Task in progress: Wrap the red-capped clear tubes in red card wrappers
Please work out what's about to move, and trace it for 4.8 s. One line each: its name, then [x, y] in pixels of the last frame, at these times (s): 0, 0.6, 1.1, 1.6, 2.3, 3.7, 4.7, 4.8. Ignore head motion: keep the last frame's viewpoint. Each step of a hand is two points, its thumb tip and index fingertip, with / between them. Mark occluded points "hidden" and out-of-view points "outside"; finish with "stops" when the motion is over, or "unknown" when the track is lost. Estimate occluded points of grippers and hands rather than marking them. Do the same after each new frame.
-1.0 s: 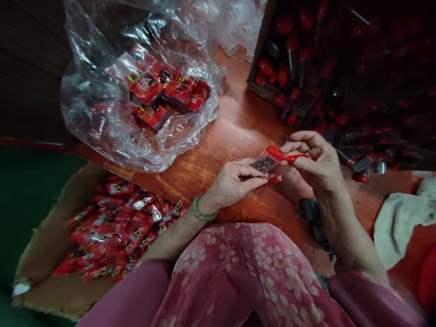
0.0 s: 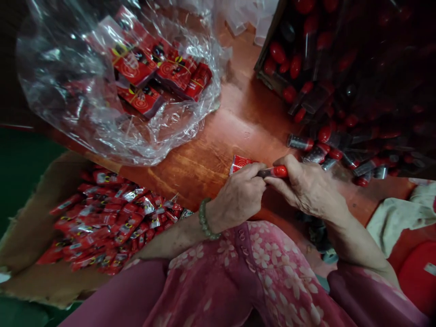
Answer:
red-capped clear tube: [272, 172] [291, 174] [292, 176] [294, 176] [303, 175] [306, 211] [276, 195] [277, 195]
red printed wrapper: hidden hidden hidden hidden [292, 189] [263, 186] [253, 191] [256, 191]
left hand: [264, 183]/[265, 190] [283, 185]/[286, 186] [284, 181]/[289, 183] [283, 179]/[287, 183] [285, 186]/[287, 191] [262, 192]/[262, 184] [264, 195]/[260, 194] [264, 196]/[260, 197]
right hand: [267, 178]/[279, 176] [291, 178]/[295, 182] unknown

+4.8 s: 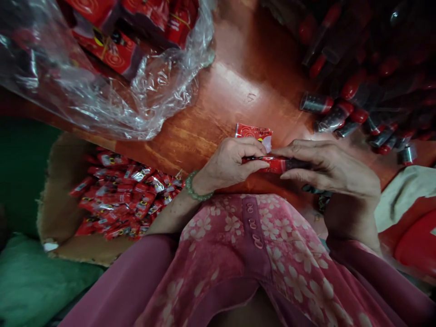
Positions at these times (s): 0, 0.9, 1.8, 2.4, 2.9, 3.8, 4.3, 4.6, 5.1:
red-capped clear tube: [287, 164] [295, 150] [284, 149] [285, 145] [280, 147] [284, 143] [288, 140] [289, 136] [298, 137]
red printed wrapper: [263, 163] [267, 144] [267, 126] [270, 121] [256, 117] [266, 107] [273, 107] [278, 105] [282, 107]
left hand: [273, 166]/[268, 168] [276, 156]/[273, 161] [290, 142]/[274, 153] [294, 136]/[276, 138] [292, 130]/[282, 131] [293, 125]/[279, 124] [301, 126]/[285, 127] [304, 122]/[288, 125] [309, 126]/[286, 129]
right hand: [281, 178]/[266, 160] [285, 154]/[280, 143] [302, 132]/[283, 136] [300, 131]/[279, 129] [279, 155]/[274, 141] [279, 150]/[279, 136] [280, 146]/[282, 135] [288, 144]/[281, 136] [295, 139]/[293, 133]

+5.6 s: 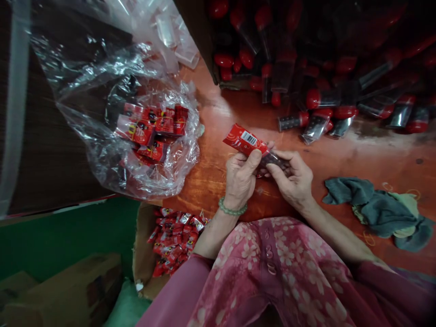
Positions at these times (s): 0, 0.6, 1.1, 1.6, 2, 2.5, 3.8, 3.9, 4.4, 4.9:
red printed wrapper: [245, 143] [252, 140] [252, 132] [253, 135] [246, 142] [241, 149] [245, 145] [243, 148] [246, 136] [250, 140]
left hand: [263, 149]/[268, 151] [272, 146]/[270, 143] [262, 145]/[272, 151] [264, 148]/[266, 150] [262, 149]/[265, 146] [259, 156]/[265, 147] [264, 153]/[267, 156] [268, 155]/[269, 158] [251, 146]/[268, 147] [262, 149]/[262, 146]
right hand: [267, 166]/[270, 157] [268, 165]/[273, 157] [270, 162]/[274, 156] [269, 163]/[273, 157] [264, 168]/[267, 158] [263, 173]/[262, 164] [259, 173]/[263, 166] [258, 174]/[264, 169] [262, 163]/[267, 157] [264, 166]/[266, 156]

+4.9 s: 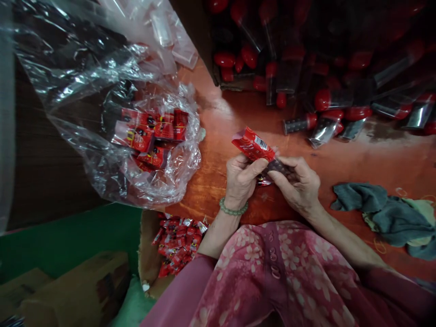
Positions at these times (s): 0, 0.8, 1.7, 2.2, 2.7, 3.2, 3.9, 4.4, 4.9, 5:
red-capped clear tube: [277, 165] [284, 163] [279, 172] [277, 171] [264, 166] [256, 166] [254, 171] [160, 230] hidden hidden
red printed wrapper: [255, 147] [262, 151] [263, 156] [267, 163] [263, 166] [256, 166] [253, 170] [160, 230] hidden hidden
left hand: [268, 159]/[268, 153] [277, 162]/[276, 163] [280, 165]/[281, 163] [276, 171]/[280, 177] [272, 174]/[273, 165] [261, 175]/[264, 168] [256, 177]/[247, 154] [166, 232]/[140, 226] [193, 223]/[169, 212] [224, 210]/[215, 196]
right hand: [269, 173]/[272, 163] [273, 169]/[277, 160] [277, 181]/[283, 169] [273, 185]/[281, 162] [273, 183]/[275, 171] [264, 182]/[270, 170] [260, 183]/[264, 174] [240, 209]/[231, 205] [317, 125]/[346, 109] [316, 124]/[343, 106]

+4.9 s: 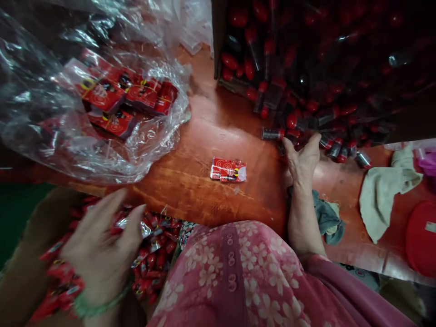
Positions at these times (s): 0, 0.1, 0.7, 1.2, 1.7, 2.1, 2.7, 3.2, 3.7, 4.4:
red-capped clear tube: [300, 145] [300, 144] [274, 156] [276, 162] [256, 165] [256, 172] [255, 166] [249, 178] [248, 173] [246, 174]
left hand: [150, 211]/[126, 188] [196, 197]/[195, 176] [236, 177]/[242, 170] [234, 173]/[233, 173] [234, 171]/[235, 164] [232, 171]/[229, 174] [227, 175]/[229, 178] [227, 178]/[229, 180] [224, 174]/[227, 175] [224, 176]/[229, 176]
right hand: [285, 139]/[303, 133] [284, 138]/[301, 131] [277, 156]/[279, 148] [256, 169]/[267, 163] [237, 172]/[248, 166] [239, 178]/[243, 172] [254, 168]/[246, 157] [243, 172]/[240, 167] [242, 167]/[244, 167] [239, 167]/[243, 169]

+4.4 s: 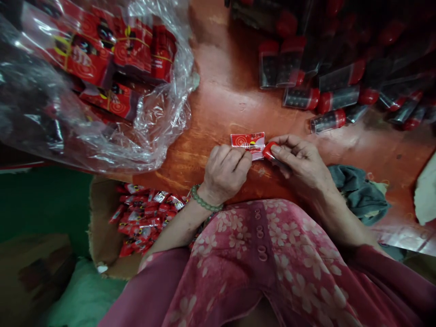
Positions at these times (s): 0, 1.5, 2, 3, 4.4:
red-capped clear tube: [275, 154] [277, 171] [277, 170] [272, 174] [246, 151]
red printed wrapper: [254, 153] [249, 175] [253, 174] [253, 180] [219, 126]
left hand: [247, 157]/[253, 157] [257, 170]/[253, 179] [259, 164]/[239, 182] [268, 178]/[265, 185] [234, 140]/[248, 135]
right hand: [268, 147]/[270, 148] [263, 186]/[256, 166] [268, 190]/[257, 165] [262, 200]/[260, 170] [247, 158]/[249, 153]

